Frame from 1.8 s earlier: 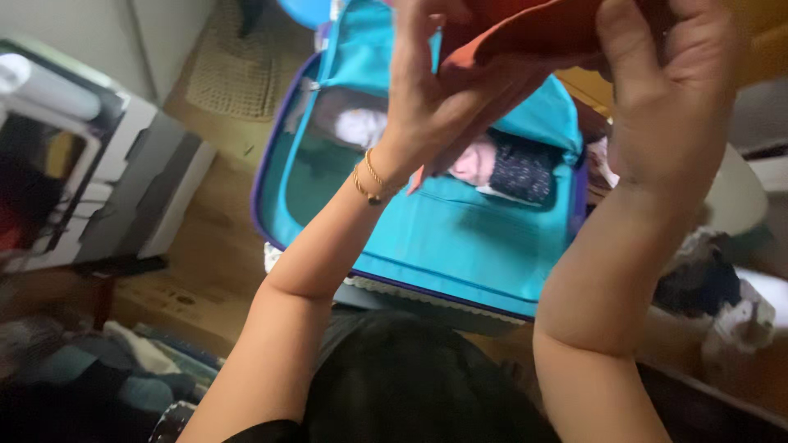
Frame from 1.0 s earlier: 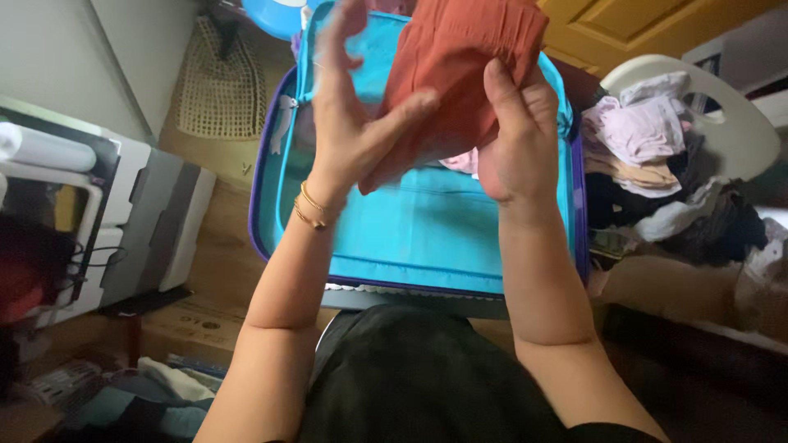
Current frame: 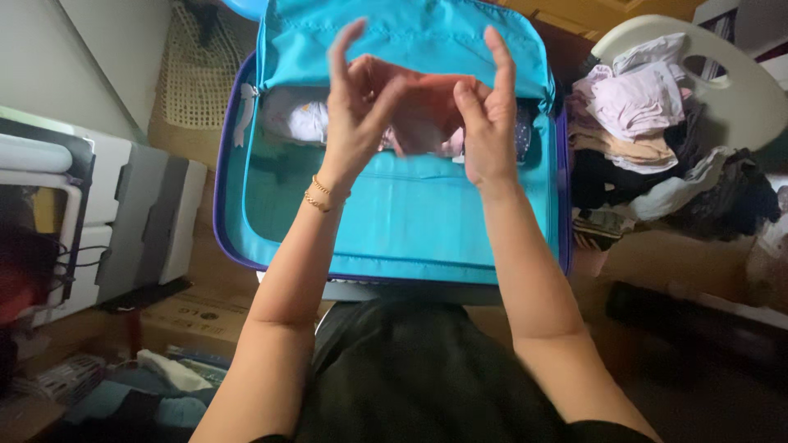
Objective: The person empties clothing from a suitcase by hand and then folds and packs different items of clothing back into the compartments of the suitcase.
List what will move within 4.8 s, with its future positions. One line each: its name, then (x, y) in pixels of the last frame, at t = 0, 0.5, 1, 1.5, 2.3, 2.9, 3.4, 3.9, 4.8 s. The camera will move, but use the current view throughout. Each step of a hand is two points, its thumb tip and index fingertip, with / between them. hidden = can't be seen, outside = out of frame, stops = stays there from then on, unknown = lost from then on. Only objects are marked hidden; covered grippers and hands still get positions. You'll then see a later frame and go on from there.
rust-red baby pants: (425, 105) (420, 111) (424, 154) (436, 180) (443, 176) (510, 118) (496, 119) (524, 127) (510, 124)
pale pink baby pants: (637, 103) (637, 103) (637, 103) (637, 103) (637, 103) (637, 103) (637, 103) (786, 54) outside
left hand: (399, 87)/(362, 34) (390, 84)/(402, 64) (381, 89)/(413, 83) (417, 206)/(425, 200) (428, 173)/(417, 166) (488, 120)/(479, 114) (498, 122)/(503, 102) (521, 121)/(521, 102) (712, 136)/(744, 89)
right hand: (460, 91)/(478, 57) (460, 100)/(462, 89) (448, 114)/(441, 102) (468, 208)/(466, 199) (460, 186)/(470, 179) (506, 136)/(508, 118) (494, 132)/(503, 111) (635, 120)/(651, 97) (773, 120)/(748, 103)

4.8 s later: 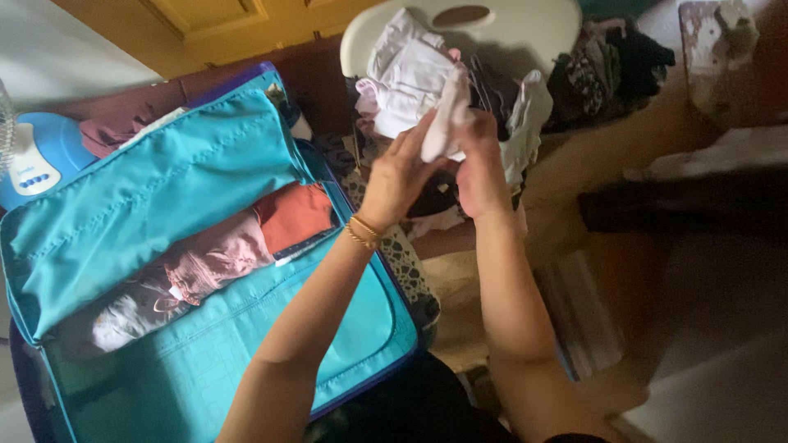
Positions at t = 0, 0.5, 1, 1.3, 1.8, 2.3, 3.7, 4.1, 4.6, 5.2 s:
pale pink baby pants: (448, 117) (292, 257) (162, 392) (193, 323) (180, 428) (164, 385) (231, 377) (269, 334) (265, 295) (287, 210)
left hand: (443, 163)/(430, 111) (245, 276)/(247, 254) (186, 386)/(153, 342) (171, 400)/(175, 359) (186, 432)/(215, 383) (111, 374)/(154, 352) (245, 412)/(239, 395) (255, 335)/(248, 327) (256, 301)/(240, 295) (282, 211)/(270, 215)
right hand: (475, 127)/(458, 107) (326, 228)/(319, 205) (116, 387)/(107, 363) (177, 265)/(166, 242) (221, 401)/(204, 367) (183, 358)/(167, 343) (285, 387)/(282, 372) (282, 321)/(294, 286) (292, 283)/(302, 263) (298, 225)/(286, 207)

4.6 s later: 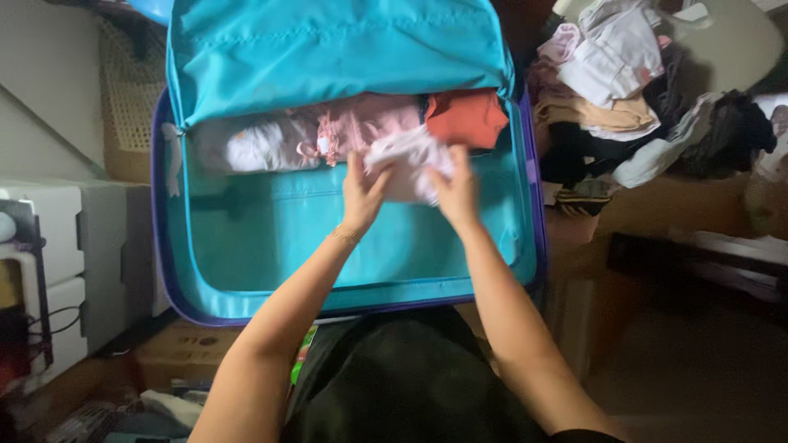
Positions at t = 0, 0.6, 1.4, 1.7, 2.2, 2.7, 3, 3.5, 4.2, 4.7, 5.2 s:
pale pink baby pants: (408, 165) (460, 94) (437, 101) (465, 99) (463, 115) stops
white baby shirt with red print: (612, 54) (612, 54) (612, 54) (612, 54) (615, 43) (701, 9) (556, 125) (323, 131) (325, 151) (341, 208) (338, 197)
left hand: (390, 169)/(375, 156) (438, 95)/(421, 94) (399, 71)/(405, 86) (407, 85)/(408, 110) (415, 100)/(420, 105) (648, 87)/outside (514, 118)/(522, 59) (276, 159)/(264, 112) (283, 184)/(265, 165) (323, 231)/(323, 217) (321, 195)/(292, 181)
right hand: (427, 168)/(444, 152) (458, 113)/(457, 90) (418, 128)/(445, 92) (458, 120)/(470, 93) (599, 80)/(625, 65) (744, 6)/outside (619, 15)/outside (358, 133)/(374, 61) (385, 166)/(372, 146) (373, 215)/(370, 206) (358, 199)/(373, 179)

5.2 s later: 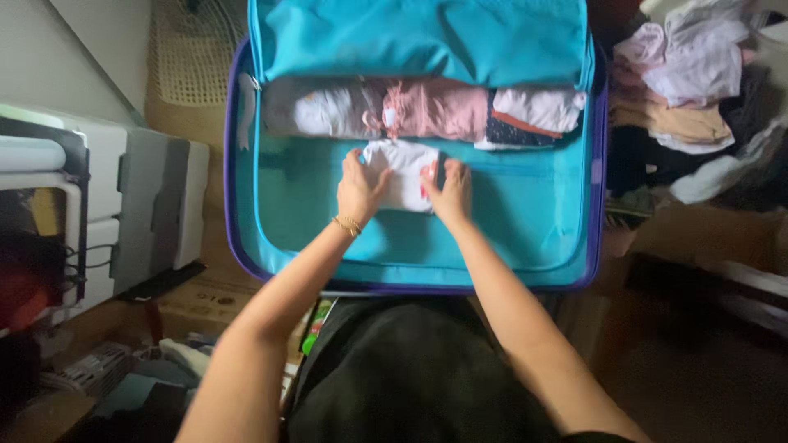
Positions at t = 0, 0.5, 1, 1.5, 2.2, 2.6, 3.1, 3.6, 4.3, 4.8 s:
white baby shirt with red print: (401, 175) (468, 175) (524, 175) (496, 189) (516, 179) stops
lilac checked baby garment: (693, 68) (693, 68) (693, 68) (693, 68) (746, 30) (746, 45) outside (565, 128) (435, 159) (442, 152)
left hand: (388, 170)/(360, 154) (445, 176)/(428, 163) (494, 185)/(499, 166) (466, 210)/(478, 192) (683, 81)/(696, 62) (713, 59)/(711, 56) outside (551, 35)/(568, 32) (425, 111)/(434, 101) (416, 191)/(426, 164)
right hand: (422, 179)/(440, 161) (494, 171)/(506, 165) (494, 187)/(516, 160) (488, 195)/(510, 168) (582, 183)/(575, 182) (737, 121)/(745, 110) (780, 96)/outside (640, 92)/(621, 107) (493, 135)/(520, 72) (481, 193)/(479, 172)

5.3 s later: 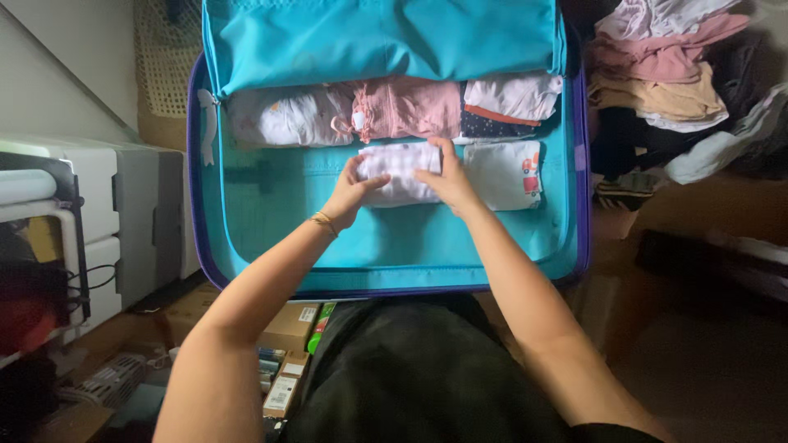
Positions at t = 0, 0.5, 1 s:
lilac checked baby garment: (399, 174) (403, 169) (501, 163)
left hand: (382, 179)/(375, 163) (386, 166)/(359, 157) (477, 166)/(464, 141)
right hand: (417, 175)/(426, 150) (418, 172)/(441, 149) (524, 165)/(544, 151)

